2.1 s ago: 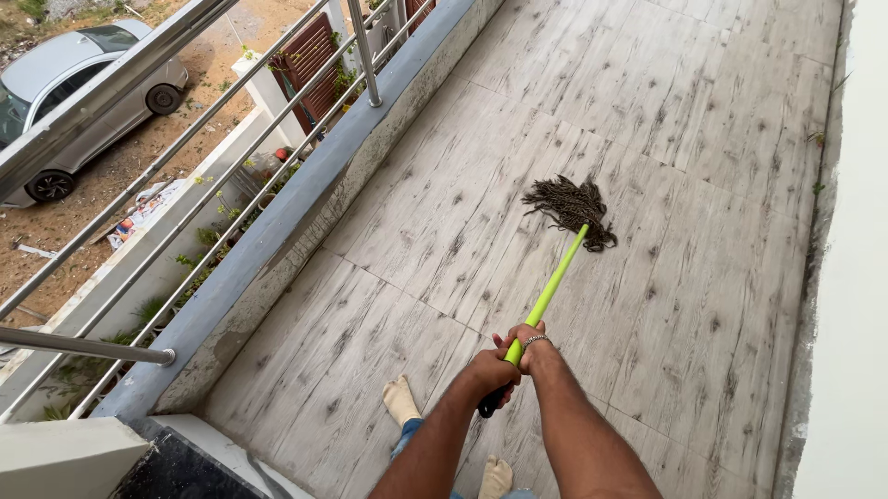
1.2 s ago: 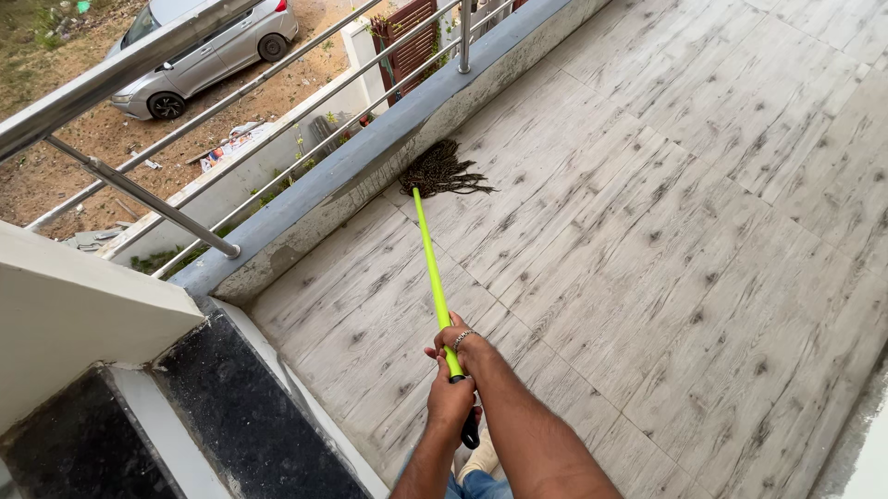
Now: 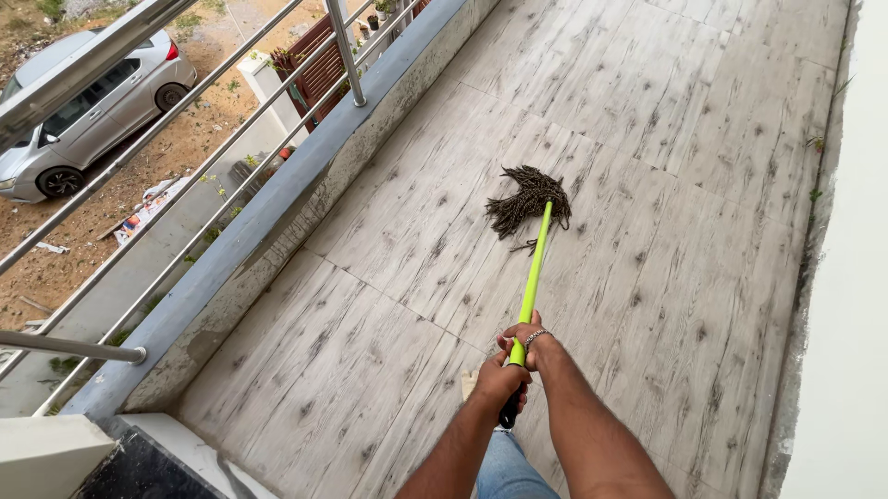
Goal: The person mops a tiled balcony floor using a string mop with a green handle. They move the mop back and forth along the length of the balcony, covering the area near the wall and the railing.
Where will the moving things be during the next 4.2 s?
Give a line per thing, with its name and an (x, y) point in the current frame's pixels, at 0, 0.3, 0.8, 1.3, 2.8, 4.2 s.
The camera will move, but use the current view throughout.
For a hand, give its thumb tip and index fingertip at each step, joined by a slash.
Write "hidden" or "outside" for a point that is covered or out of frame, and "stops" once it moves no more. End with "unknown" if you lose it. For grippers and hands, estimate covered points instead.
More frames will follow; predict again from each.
string mop with green handle: (536, 262) (516, 208) (560, 205) (736, 295) (854, 421) outside
left hand: (528, 379)/(514, 349) (489, 312)/(477, 288) (542, 303)/(542, 295) (656, 373)/(661, 362) outside outside
right hand: (505, 333)/(525, 312) (476, 287)/(505, 269) (525, 279)/(549, 269) (647, 342)/(665, 341) (781, 487)/(799, 472) (835, 421)/(832, 411)

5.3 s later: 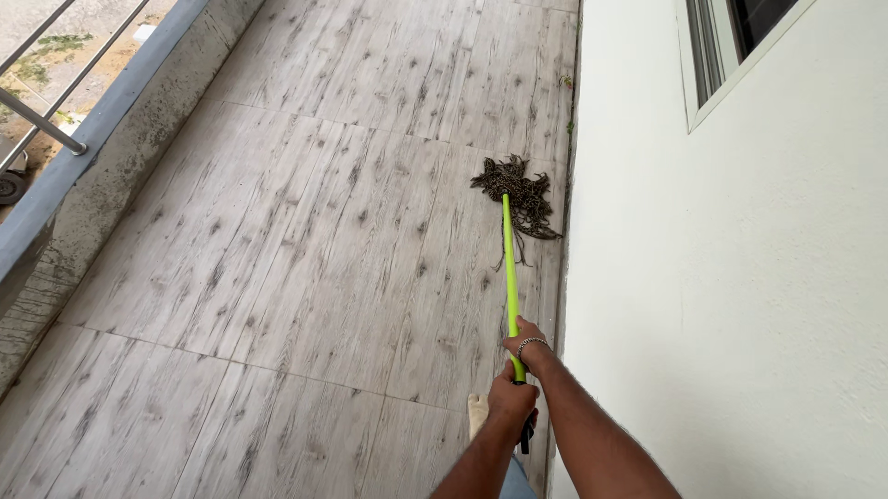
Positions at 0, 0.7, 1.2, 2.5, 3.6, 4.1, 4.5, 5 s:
string mop with green handle: (509, 258) (501, 218) (443, 358) (450, 184) (423, 381) (436, 239) (444, 174) (434, 257)
left hand: (533, 392)/(511, 359) (517, 336)/(499, 314) outside/(441, 493) (481, 294)/(466, 278) outside (448, 375)/(435, 345) (455, 284)/(443, 265) (447, 383)/(446, 366)
right hand: (504, 340)/(520, 314) (491, 298)/(505, 272) (434, 459)/(452, 412) (455, 271)/(465, 239) (428, 492)/(444, 438) (434, 338)/(448, 300) (442, 263)/(455, 235) (430, 344)/(446, 308)

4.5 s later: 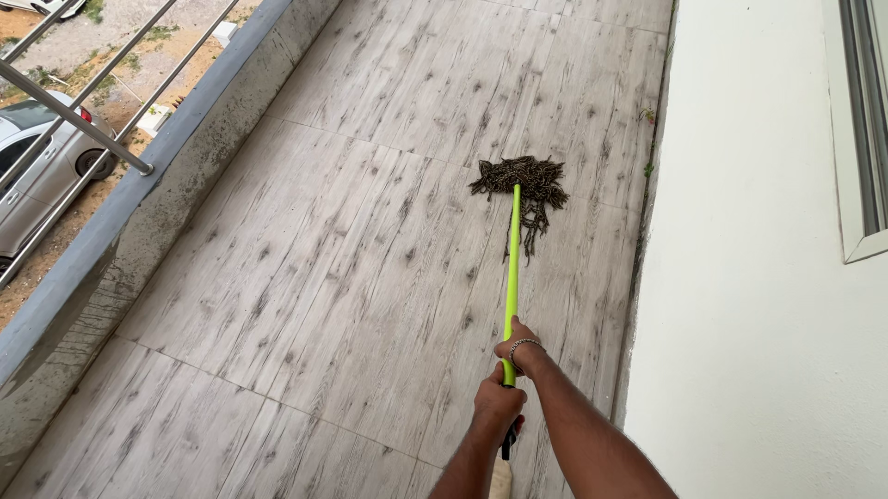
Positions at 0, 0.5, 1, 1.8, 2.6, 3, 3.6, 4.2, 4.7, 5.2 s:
string mop with green handle: (513, 254) (496, 361) outside (537, 288) (508, 424) outside (579, 353) (584, 346) outside (369, 435)
left hand: (517, 396)/(503, 363) outside outside (544, 421)/(527, 406) outside outside outside/(537, 497) (532, 482)/(531, 489) outside outside
right hand: (501, 353)/(518, 315) (480, 454)/(501, 406) outside (519, 364)/(533, 341) outside/(502, 483) outside (534, 424)/(546, 416) (526, 430)/(539, 420) outside outside/(376, 493)

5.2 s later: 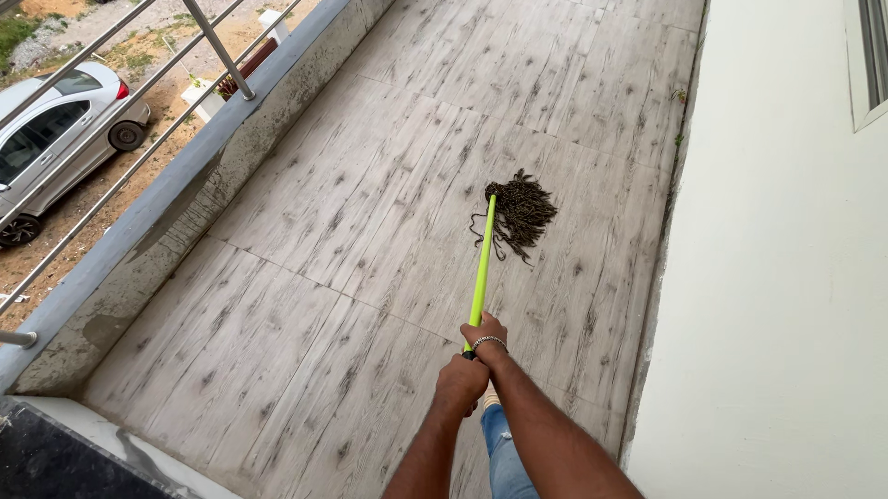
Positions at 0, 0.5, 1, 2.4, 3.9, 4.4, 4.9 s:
string mop with green handle: (484, 256) (516, 142) (496, 149) (442, 164) (339, 225) (369, 126) (378, 94)
left hand: (481, 356)/(471, 375) (512, 216)/(500, 228) (474, 233)/(464, 249) (437, 250)/(434, 270) (323, 335)/(319, 356) (363, 202)/(359, 216) (372, 168)/(366, 179)
right hand: (464, 327)/(472, 324) (498, 211)/(504, 207) (467, 222)/(473, 222) (428, 246)/(450, 227) (317, 326)/(345, 299) (357, 202)/(376, 188) (365, 168)/(382, 155)

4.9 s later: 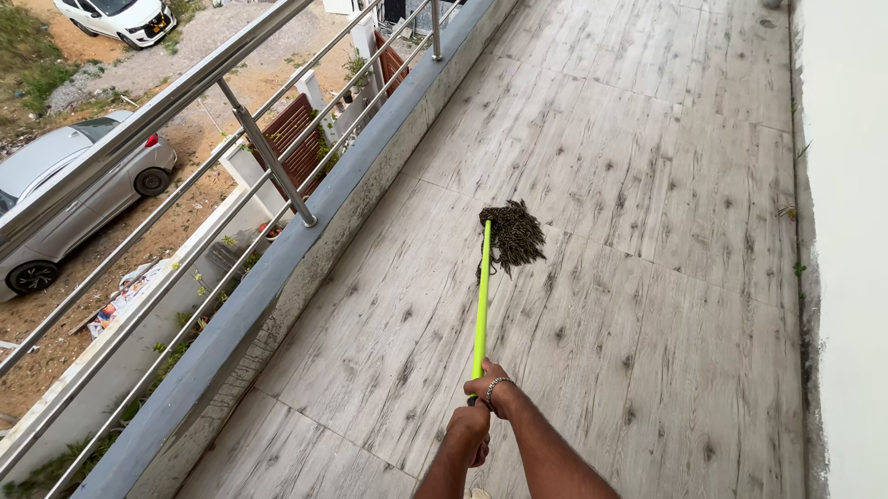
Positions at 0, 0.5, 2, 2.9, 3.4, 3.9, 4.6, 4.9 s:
string mop with green handle: (483, 288) (445, 397) (405, 265) (299, 454) (330, 306) (352, 245) (265, 463) (271, 476)
left hand: (481, 395)/(479, 423) outside (388, 366)/(390, 394) outside (320, 421)/(312, 451) (349, 337)/(345, 361) outside outside
right hand: (469, 389)/(481, 355) outside/(438, 494) (382, 363)/(402, 334) outside (316, 404)/(340, 376) (344, 338)/(362, 317) outside outside

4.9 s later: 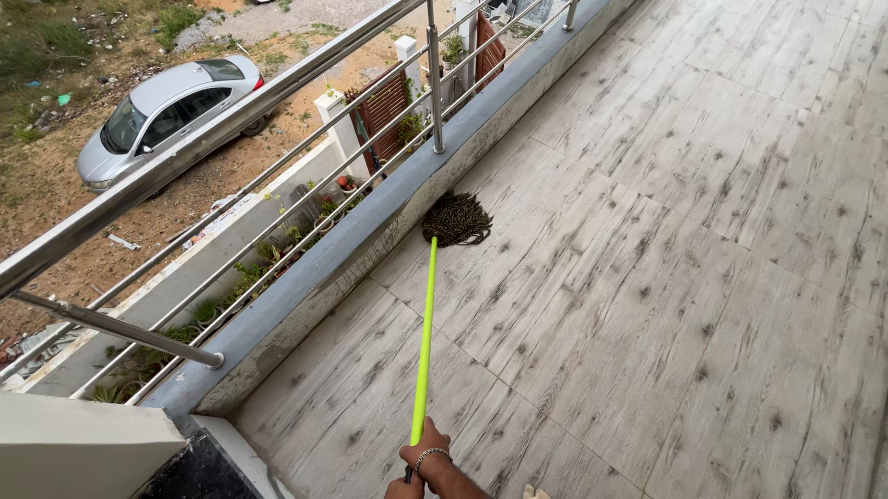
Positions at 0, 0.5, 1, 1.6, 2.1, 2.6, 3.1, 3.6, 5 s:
string mop with green handle: (427, 317) (541, 267) (724, 332) (676, 319) (651, 263) (745, 235) outside outside outside
left hand: (427, 448)/(432, 470) (544, 377)/(549, 396) (654, 432)/(648, 439) (583, 401)/(572, 421) (628, 380)/(611, 362) (741, 337)/(708, 309) outside/(874, 333) outside outside
right hand: (403, 450)/(425, 419) (525, 361)/(536, 345) (643, 403)/(657, 398) (583, 384)/(594, 379) (613, 348)/(629, 334) (703, 307)/(711, 309) (841, 331)/(836, 335) outside outside

